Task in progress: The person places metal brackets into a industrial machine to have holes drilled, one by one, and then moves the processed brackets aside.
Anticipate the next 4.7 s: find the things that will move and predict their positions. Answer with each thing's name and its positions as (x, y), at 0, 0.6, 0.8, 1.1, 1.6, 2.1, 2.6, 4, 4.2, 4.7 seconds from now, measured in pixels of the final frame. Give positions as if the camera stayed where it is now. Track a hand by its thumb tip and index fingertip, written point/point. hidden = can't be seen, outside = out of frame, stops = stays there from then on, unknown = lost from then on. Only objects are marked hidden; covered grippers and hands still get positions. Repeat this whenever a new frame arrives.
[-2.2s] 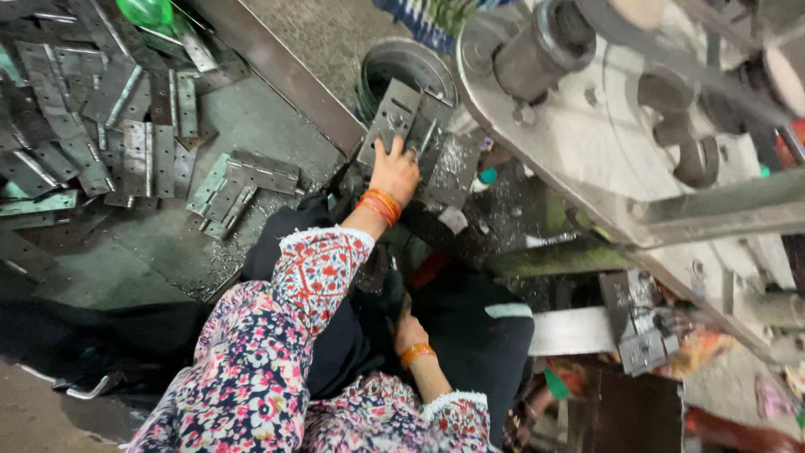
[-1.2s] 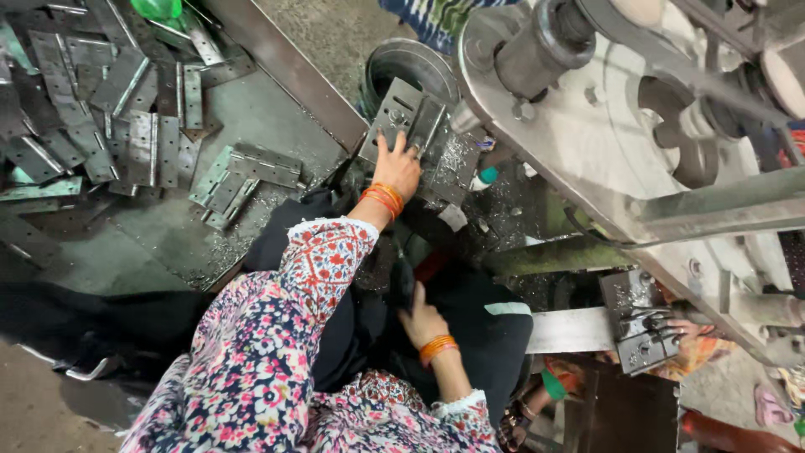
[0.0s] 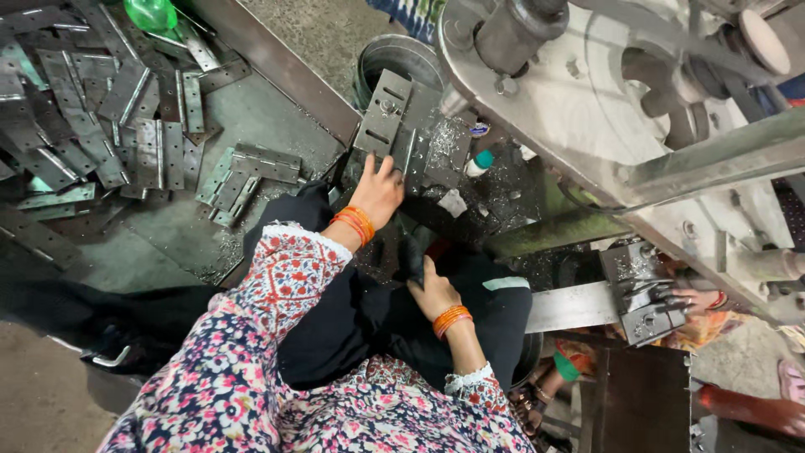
steel butt hinge: (410, 154) (400, 155) (428, 174) (442, 160) (402, 152) (409, 137) (410, 147) (413, 134) (412, 137) (419, 125)
machine lever with black grip: (413, 258) (392, 244) (392, 244) (392, 244) (392, 244) (441, 257) (405, 281) (396, 280) (405, 282) (405, 273)
left hand: (395, 192)/(391, 184) (401, 171)/(402, 155) (407, 158)/(405, 147) (412, 151)/(411, 136) (398, 198)/(391, 165) (373, 178)/(388, 156) (365, 183)/(373, 169) (388, 163)/(391, 148) (383, 172)/(387, 154) (399, 145)/(397, 134)
right hand: (409, 282)/(426, 254) (430, 249)/(440, 232) (436, 213)/(453, 197) (463, 193)/(472, 189) (406, 205)/(407, 181) (394, 292)/(417, 264) (376, 316)/(392, 290) (375, 316)/(393, 288) (381, 317)/(398, 284) (384, 313)/(403, 280)

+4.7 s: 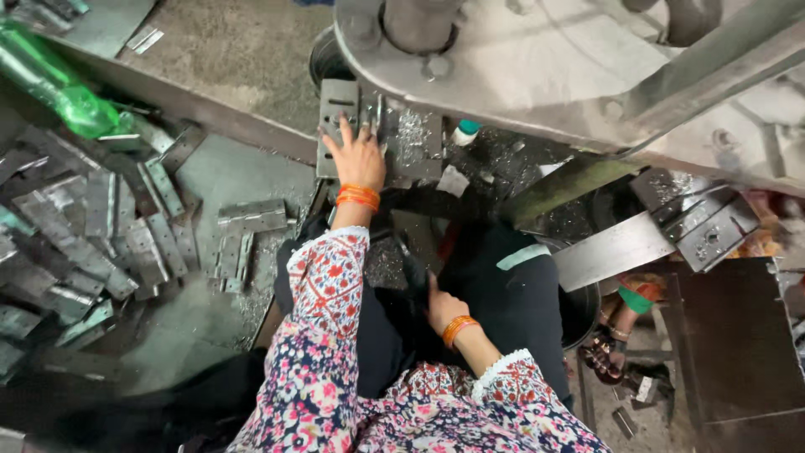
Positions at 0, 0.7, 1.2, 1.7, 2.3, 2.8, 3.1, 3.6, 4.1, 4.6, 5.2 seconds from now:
steel butt hinge: (379, 123) (381, 125) (368, 111) (368, 111) (368, 111) (368, 111) (368, 111) (368, 111) (368, 111) (368, 111) hidden
steel butt hinge: (228, 258) (228, 258) (228, 258) (228, 258) (213, 253) (208, 250) (171, 237) (366, 172) (366, 155) (365, 140) (361, 130)
left hand: (374, 146)/(369, 134) (375, 149)/(371, 130) (273, 179)/(257, 158) (261, 268)/(239, 249) (236, 265)/(203, 253) (234, 262)/(199, 258) (204, 245)/(179, 225) (389, 210)/(406, 189) (361, 187)/(361, 179) (360, 186)/(360, 173) (358, 170)/(355, 162)
right hand: (426, 310)/(433, 271) (419, 311)/(431, 279) (419, 293)/(430, 260) (425, 287)/(431, 261) (427, 286)/(433, 260) (426, 284)/(431, 261) (424, 285)/(430, 260) (419, 285)/(427, 259) (418, 290)/(430, 258) (411, 304)/(426, 273) (411, 305)/(420, 272)

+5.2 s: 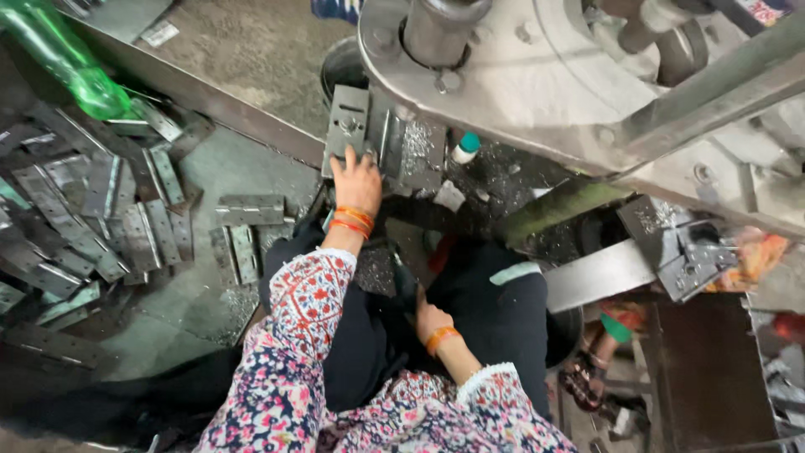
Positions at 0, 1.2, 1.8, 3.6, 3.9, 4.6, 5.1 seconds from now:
steel butt hinge: (384, 138) (394, 130) (382, 138) hidden hidden (377, 157) (371, 150)
machine lever with black grip: (406, 287) (408, 290) (414, 275) hidden hidden hidden (414, 244)
left hand: (374, 177)/(372, 168) (385, 157)/(382, 145) (377, 183)/(371, 174) unknown
right hand: (410, 315)/(423, 284) (414, 319)/(426, 287) (416, 299)/(429, 261) unknown

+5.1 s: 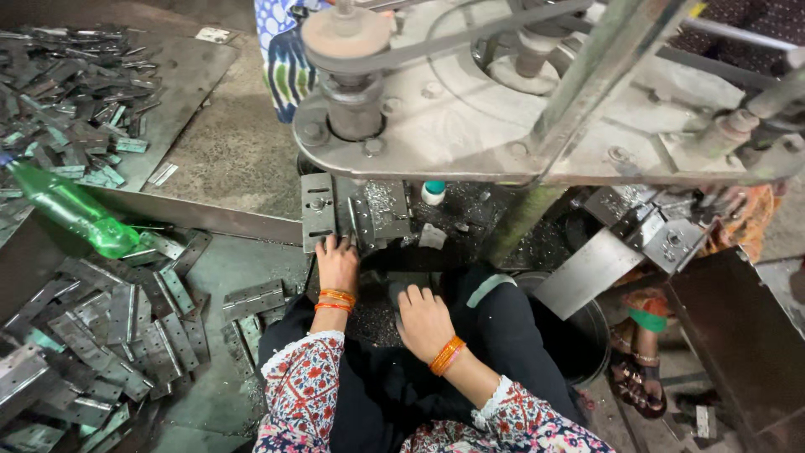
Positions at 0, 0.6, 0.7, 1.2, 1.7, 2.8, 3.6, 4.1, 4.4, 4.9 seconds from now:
steel butt hinge: (352, 219) (352, 247) (360, 246) (401, 233) (375, 228) (376, 221) (374, 203) stops
machine lever with black grip: (400, 298) (409, 304) (412, 293) (409, 329) (409, 329) (419, 331) (412, 310) (423, 318) (424, 306) (425, 326)
left hand: (351, 256)/(351, 248) (342, 259)/(338, 243) (343, 255)/(335, 244) (357, 234)/(342, 218) (382, 271)/(371, 242) (373, 255)/(369, 236) (370, 235)/(368, 228) (382, 229)/(380, 225) (384, 233)/(380, 231) (380, 233)/(376, 225)
right hand: (399, 317)/(404, 299) (408, 311)/(412, 293) (409, 292)/(413, 269) (421, 251)/(422, 236) (399, 291)/(393, 258) (418, 344)/(432, 318) (422, 331)/(428, 299) (427, 335)/(438, 304) (434, 321)/(440, 293) (427, 339)/(436, 308)

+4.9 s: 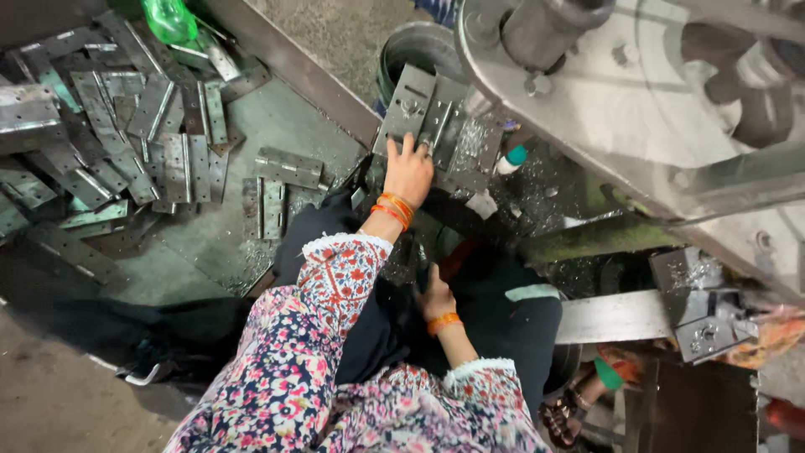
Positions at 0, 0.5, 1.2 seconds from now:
steel butt hinge: (441, 127) (449, 123) (448, 109)
left hand: (426, 165)/(424, 155) (433, 155)/(436, 140) (435, 149)/(431, 138)

